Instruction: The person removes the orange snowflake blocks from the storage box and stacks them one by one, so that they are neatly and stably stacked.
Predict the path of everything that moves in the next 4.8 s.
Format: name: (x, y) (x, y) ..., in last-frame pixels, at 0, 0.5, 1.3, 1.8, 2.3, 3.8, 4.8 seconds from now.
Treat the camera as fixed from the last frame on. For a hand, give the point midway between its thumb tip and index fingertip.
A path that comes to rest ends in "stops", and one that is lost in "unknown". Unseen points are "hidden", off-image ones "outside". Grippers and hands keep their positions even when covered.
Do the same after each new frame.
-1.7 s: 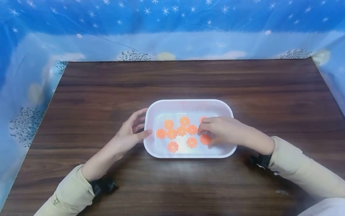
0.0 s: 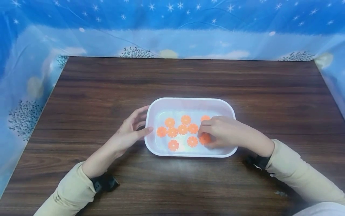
orange snowflake block: (205, 139) (213, 130) (252, 116) (257, 122) (248, 132) stops
right hand: (198, 141) (207, 132) (245, 118) (248, 123) (240, 133) (236, 131) (233, 109)

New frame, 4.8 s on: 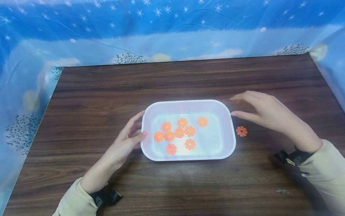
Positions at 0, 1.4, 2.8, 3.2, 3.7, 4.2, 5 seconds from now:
orange snowflake block: (202, 122) (202, 121) (201, 123) (201, 123) (201, 125) (198, 125) (220, 115)
right hand: (227, 109) (192, 123) (195, 124) (194, 124) (196, 127) (192, 126) (214, 118)

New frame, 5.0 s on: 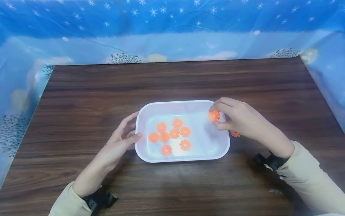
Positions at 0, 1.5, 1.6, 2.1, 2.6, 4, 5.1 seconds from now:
orange snowflake block: (215, 116) (237, 131) (237, 132) (236, 133) stops
right hand: (209, 119) (229, 132) (229, 132) (229, 133) (229, 133) (226, 120) (184, 136)

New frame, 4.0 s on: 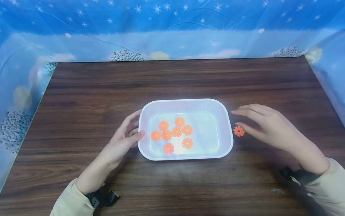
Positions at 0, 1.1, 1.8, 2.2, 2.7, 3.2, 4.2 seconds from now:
right hand: (230, 119) (187, 135) (179, 143) stops

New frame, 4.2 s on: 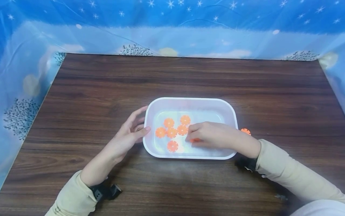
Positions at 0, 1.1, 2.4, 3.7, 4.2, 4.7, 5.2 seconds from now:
orange snowflake block: (195, 140) (201, 136) (252, 131) (247, 134) stops
right hand: (186, 143) (194, 138) (240, 132) (238, 135) (238, 135) (238, 118) (207, 118)

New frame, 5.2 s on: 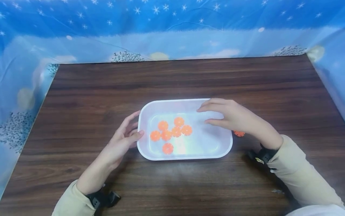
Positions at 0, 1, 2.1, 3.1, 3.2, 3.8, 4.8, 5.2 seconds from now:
orange snowflake block: (187, 130) (186, 130) (185, 130) (219, 123) (227, 121) (239, 129) stops
right hand: (198, 119) (181, 132) (179, 132) (213, 125) (219, 124) (232, 131) stops

